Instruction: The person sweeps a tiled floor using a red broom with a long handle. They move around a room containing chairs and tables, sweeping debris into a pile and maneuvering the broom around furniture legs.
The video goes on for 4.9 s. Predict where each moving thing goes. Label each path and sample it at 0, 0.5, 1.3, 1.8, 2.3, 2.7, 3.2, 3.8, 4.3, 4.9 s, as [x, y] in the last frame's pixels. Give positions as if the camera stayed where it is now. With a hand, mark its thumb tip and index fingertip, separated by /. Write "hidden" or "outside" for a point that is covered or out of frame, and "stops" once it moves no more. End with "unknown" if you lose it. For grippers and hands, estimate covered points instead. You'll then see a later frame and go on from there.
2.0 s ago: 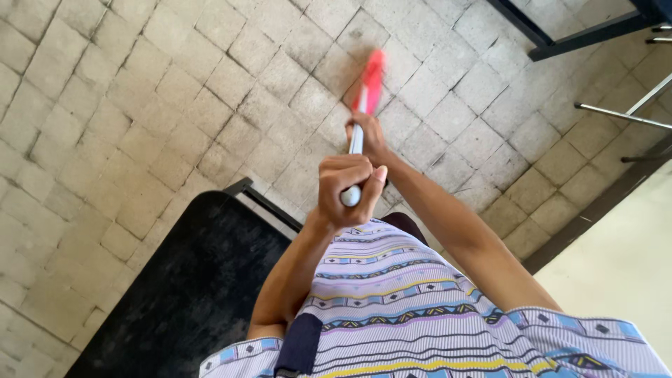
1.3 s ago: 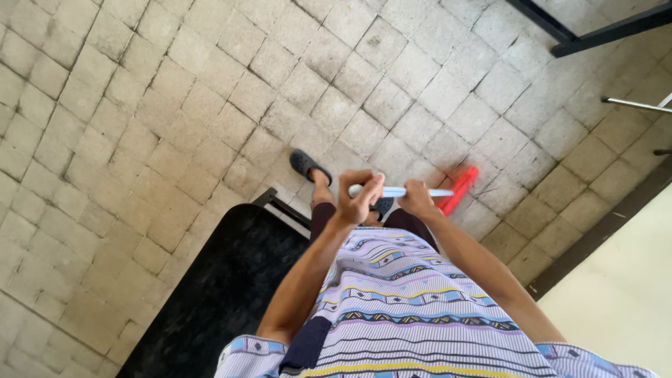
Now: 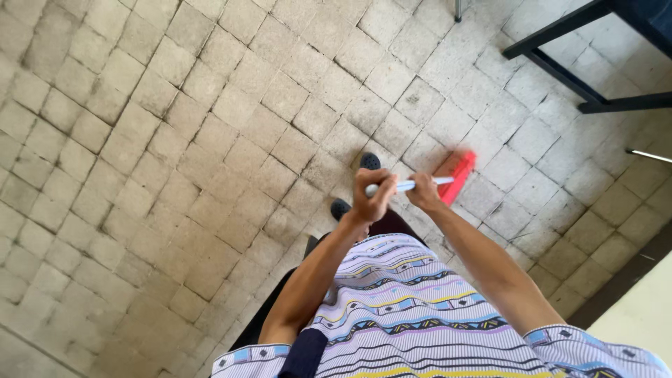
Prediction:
red broom with long white handle: [420, 184] [365, 88] [411, 77] [373, 46] outside outside outside outside outside outside
left hand: [395, 176]/[386, 195] [437, 141]/[415, 162] [417, 68]/[406, 93] [343, 12]/[340, 49] outside outside outside outside outside outside
right hand: [407, 185]/[406, 181] [348, 105]/[348, 100] [392, 104]/[392, 96] [364, 90]/[366, 85] [358, 17]/[358, 6] outside outside outside outside outside

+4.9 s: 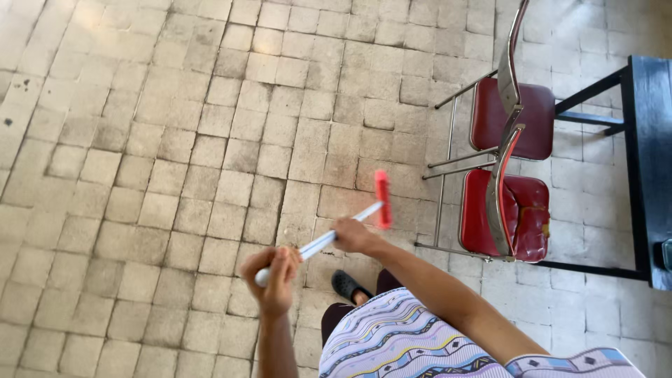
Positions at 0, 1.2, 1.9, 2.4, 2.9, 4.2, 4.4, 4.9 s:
red broom with long white handle: [339, 230] [402, 99] [309, 4] [412, 4] outside outside outside outside
left hand: [281, 250]/[291, 268] [372, 80]/[378, 94] outside outside outside outside outside outside
right hand: [336, 239]/[336, 237] [391, 126]/[391, 116] [313, 57]/[306, 48] [395, 47]/[401, 38] outside outside outside outside

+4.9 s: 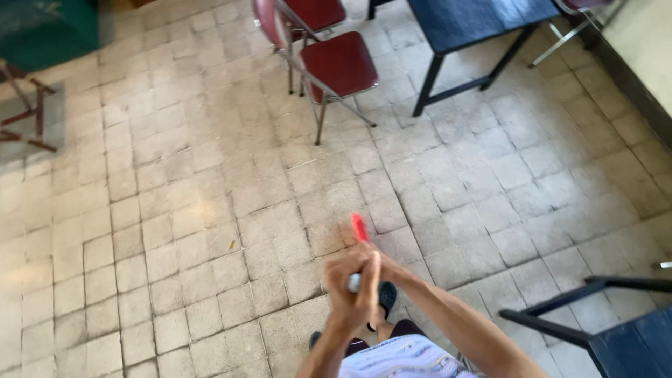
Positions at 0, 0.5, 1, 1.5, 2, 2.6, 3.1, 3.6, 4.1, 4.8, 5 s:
red broom with long white handle: [361, 252] [479, 230] [530, 168] [624, 167] outside outside outside outside outside outside [671, 61]
left hand: [374, 255]/[371, 279] [466, 217]/[457, 231] [581, 133]/[565, 143] [669, 108]/[645, 119] outside outside outside outside outside outside outside
right hand: [344, 267]/[354, 270] [443, 239]/[446, 239] [474, 190]/[484, 188] [563, 193]/[569, 194] [668, 122]/outside outside [666, 50]/outside outside outside [645, 86]/[645, 81] [623, 101]/[622, 103]

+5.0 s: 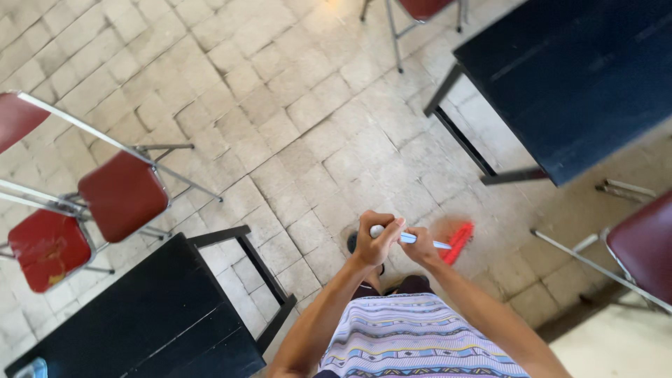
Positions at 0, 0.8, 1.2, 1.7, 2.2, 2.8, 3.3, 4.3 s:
red broom with long white handle: [417, 240] [338, 146] [325, 90] [215, 20] [190, 14] outside outside outside
left hand: [400, 220]/[390, 242] [281, 139]/[285, 145] [282, 55]/[288, 75] outside/[180, 1] outside outside outside outside
right hand: [400, 238]/[399, 239] [338, 165]/[344, 164] [322, 126]/[325, 123] [235, 66]/[246, 69] [218, 59]/[220, 62] [152, 24]/[158, 18] [220, 1]/outside [108, 13]/[112, 15]

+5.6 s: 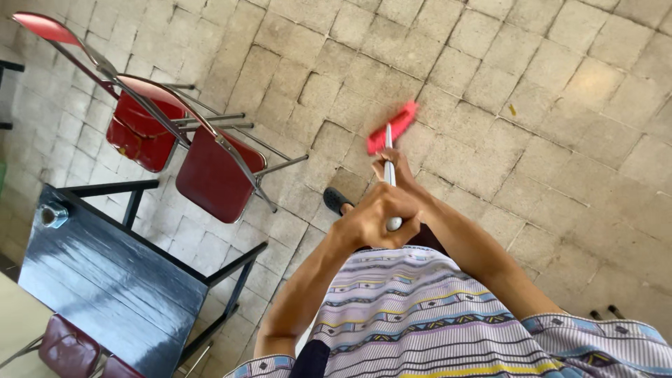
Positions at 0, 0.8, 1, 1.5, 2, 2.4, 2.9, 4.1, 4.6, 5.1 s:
red broom with long white handle: [390, 162] [470, 171] [448, 115] [525, 129] [606, 119] [615, 74] outside outside outside outside
left hand: [419, 218]/[399, 226] [473, 158]/[456, 168] [474, 114]/[452, 130] [520, 62]/[516, 76] [670, 110]/[637, 120] outside/[667, 22] outside outside outside outside
right hand: [375, 162]/[383, 169] [450, 163]/[446, 167] [417, 127]/[424, 134] [483, 146]/[488, 144] [559, 126]/[555, 133] [521, 100]/[522, 101] [632, 201]/[629, 202] outside outside outside

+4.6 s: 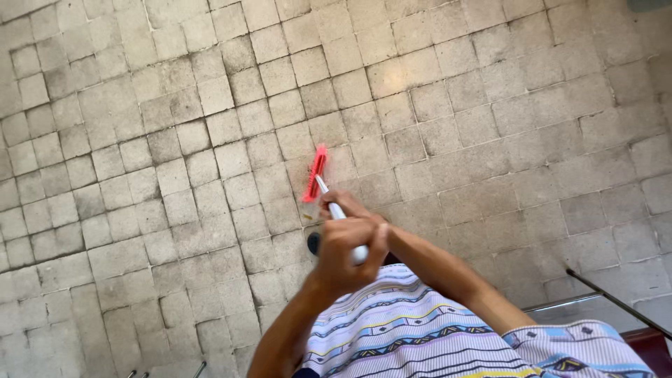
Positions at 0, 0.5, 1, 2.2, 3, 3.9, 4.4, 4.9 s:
red broom with long white handle: [332, 204] [493, 195] [397, 103] outside outside outside outside outside
left hand: [384, 228]/[372, 248] [463, 182]/[462, 192] [456, 69]/[453, 88] outside outside outside outside outside
right hand: [321, 208]/[323, 210] [472, 201]/[475, 200] [381, 129]/[385, 123] [518, 21]/[522, 31] [625, 52]/[641, 59] outside outside outside

